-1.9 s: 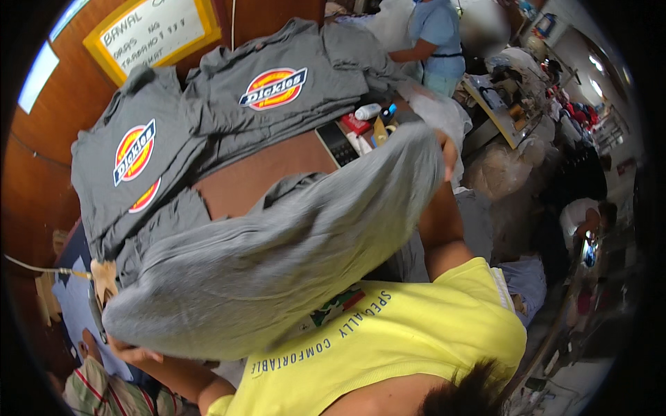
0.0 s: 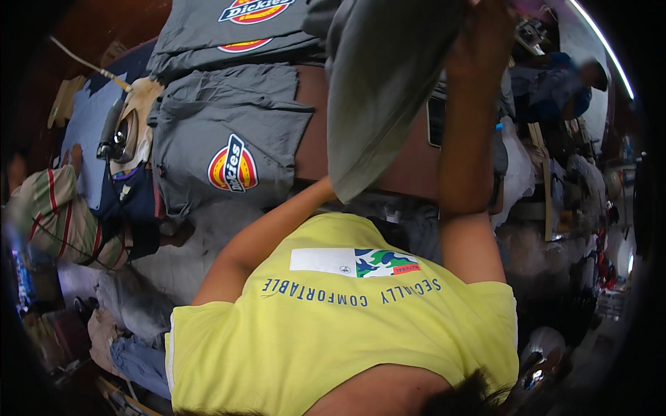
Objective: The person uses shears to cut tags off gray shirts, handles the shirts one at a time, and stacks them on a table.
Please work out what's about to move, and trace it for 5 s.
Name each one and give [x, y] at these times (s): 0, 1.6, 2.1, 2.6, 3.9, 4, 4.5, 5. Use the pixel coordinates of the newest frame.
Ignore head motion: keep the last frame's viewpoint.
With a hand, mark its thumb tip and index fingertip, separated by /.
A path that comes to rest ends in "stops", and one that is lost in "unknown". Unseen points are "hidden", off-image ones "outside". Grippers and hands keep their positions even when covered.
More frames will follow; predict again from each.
gray Dickies sleeveless shirt: [385, 78] hidden hidden [392, 114] hidden hidden [339, 127] [336, 129]

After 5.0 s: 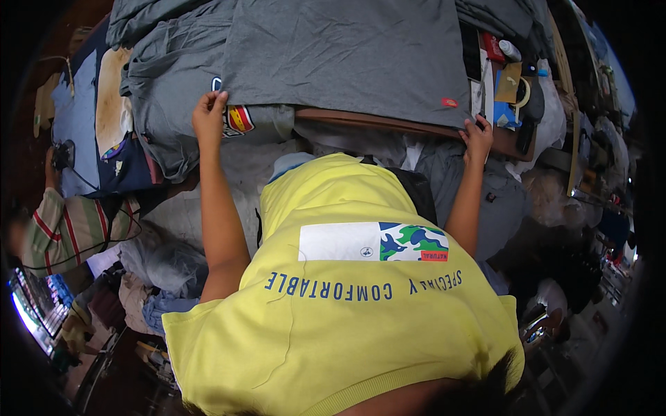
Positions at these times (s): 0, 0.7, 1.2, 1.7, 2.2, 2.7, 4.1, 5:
gray Dickies sleeveless shirt: [346, 54] [335, 65] [344, 66] [342, 66] [341, 68] [341, 72] [356, 56] [358, 61]
left hand: [218, 93]/[217, 93] [204, 110]/[201, 103] [214, 114]/[211, 103] [286, 124]/[282, 102] [284, 127]/[282, 106] [280, 129]/[274, 109] [220, 72]/[211, 74] [239, 82]/[223, 78]
right hand: [467, 120]/[476, 117] [484, 130]/[492, 127] [464, 130]/[474, 122] [466, 130]/[475, 124] [467, 131]/[476, 125] [467, 132]/[475, 126] [463, 115]/[471, 109] [445, 115]/[453, 114]

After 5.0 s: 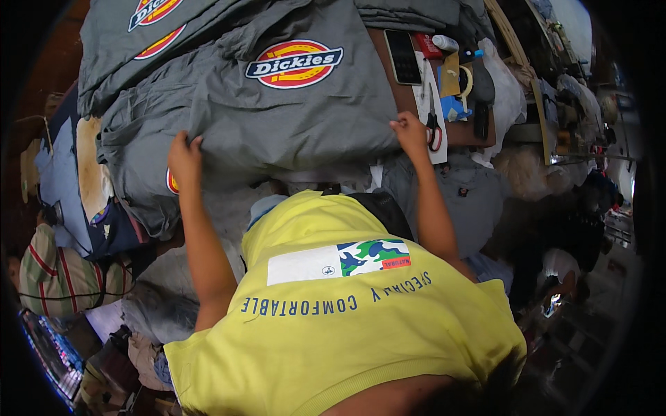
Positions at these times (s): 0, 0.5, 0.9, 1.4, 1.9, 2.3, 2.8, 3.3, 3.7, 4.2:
gray Dickies sleeveless shirt: [297, 99] [301, 117] [304, 117] [314, 155] [322, 179] [295, 118] [290, 117] [314, 154] [311, 118] [311, 117]
left hand: [197, 141]/[183, 139] [212, 102]/[198, 95] [230, 71]/[235, 71] [134, 210]/[163, 171] [128, 247]/[139, 211] [207, 65]/[213, 74] [192, 57]/[208, 58] [138, 212]/[154, 194] [214, 61]/[226, 62] [224, 91]/[216, 82]
right hand: [393, 126]/[401, 123] [383, 86]/[385, 87] [372, 74]/[378, 66] [464, 144]/[429, 130] [527, 151]/[502, 130] [376, 37]/[364, 40] [363, 30]/[354, 36] [490, 115]/[472, 104] [395, 39]/[383, 41] [386, 64]/[389, 60]

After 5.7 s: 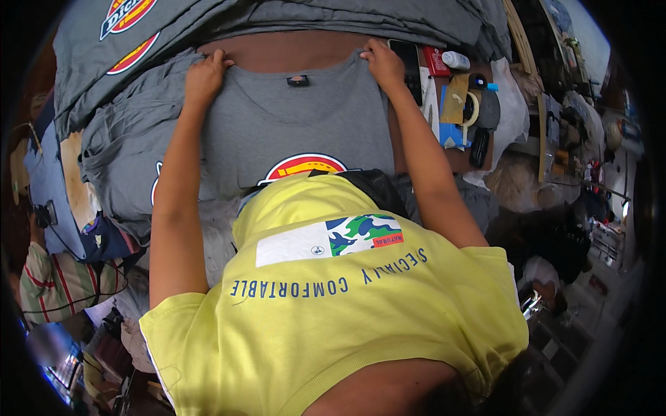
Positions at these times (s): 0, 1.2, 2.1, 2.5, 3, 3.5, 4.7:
gray Dickies sleeveless shirt: [297, 130] [321, 146] [331, 139] [331, 137] [337, 136] [323, 143] [295, 140]
left hand: [230, 61]/[219, 58] [353, 56]/[360, 50] [322, 15]/[323, 6] [349, 27]/[347, 22] [336, 34]/[337, 29] [282, 77]/[277, 75] [198, 157]/[187, 152]
right hand: [364, 52]/[369, 49] [357, 181]/[365, 162] [393, 186]/[397, 180] [390, 176]/[396, 174] [415, 182]/[420, 179] [403, 189]/[406, 188] [324, 117]/[318, 106]

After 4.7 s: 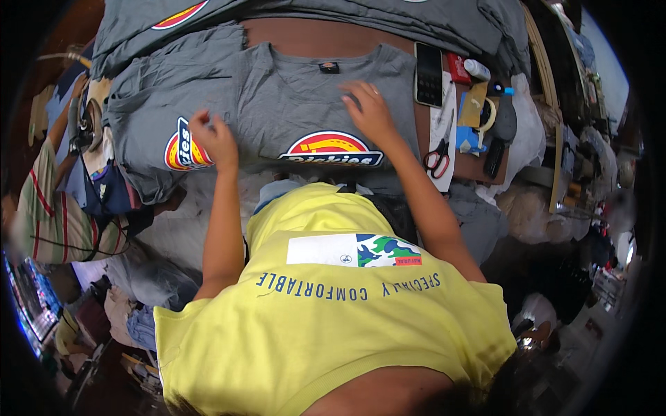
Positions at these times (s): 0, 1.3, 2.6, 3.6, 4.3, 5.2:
gray Dickies sleeveless shirt: [317, 116] [335, 122] [314, 134] [320, 118] [299, 154] [324, 114]
left hand: [220, 118]/[211, 111] [295, 177]/[296, 168] [244, 180]/[231, 172] [250, 37]/[245, 30] [181, 112]/[173, 95] [263, 34]/[260, 29]
right hand: [348, 99]/[343, 88] [369, 65]/[372, 51] [335, 20]/[333, 7] [390, 53]/[397, 37] [470, 167]/[485, 152] [389, 58]/[402, 53]

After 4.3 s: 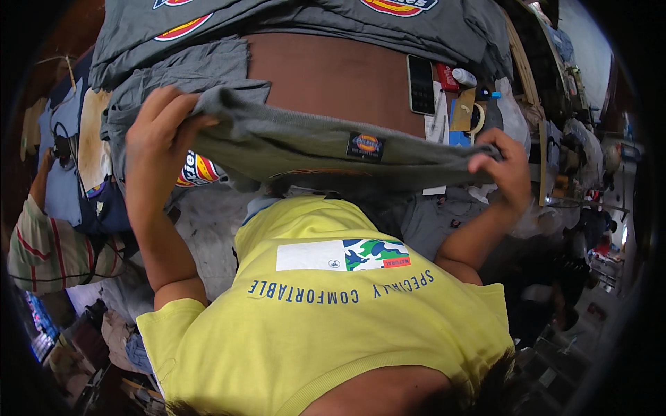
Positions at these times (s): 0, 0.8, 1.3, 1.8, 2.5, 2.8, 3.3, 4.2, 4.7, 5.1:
gray Dickies sleeveless shirt: [333, 156] [323, 128] [325, 127] [322, 128] [317, 134] [316, 130] [325, 134] [315, 135] [314, 126] [312, 128]
left hand: [205, 119]/[198, 101] [261, 50]/[258, 46] [294, 124]/[291, 104] [275, 73]/[265, 53] [264, 48]/[254, 44] [266, 47]/[256, 47] [232, 64]/[230, 59] [204, 46]/[210, 34] [244, 38]/[239, 37] [242, 43]/[237, 35]
right hand: [470, 162]/[481, 149] [382, 70]/[393, 65] [362, 124]/[367, 102] [379, 86]/[388, 70] [386, 60]/[390, 58] [384, 62]/[389, 60] [437, 81]/[440, 85] [442, 68]/[447, 63] [384, 50]/[392, 45] [380, 49]/[389, 43]

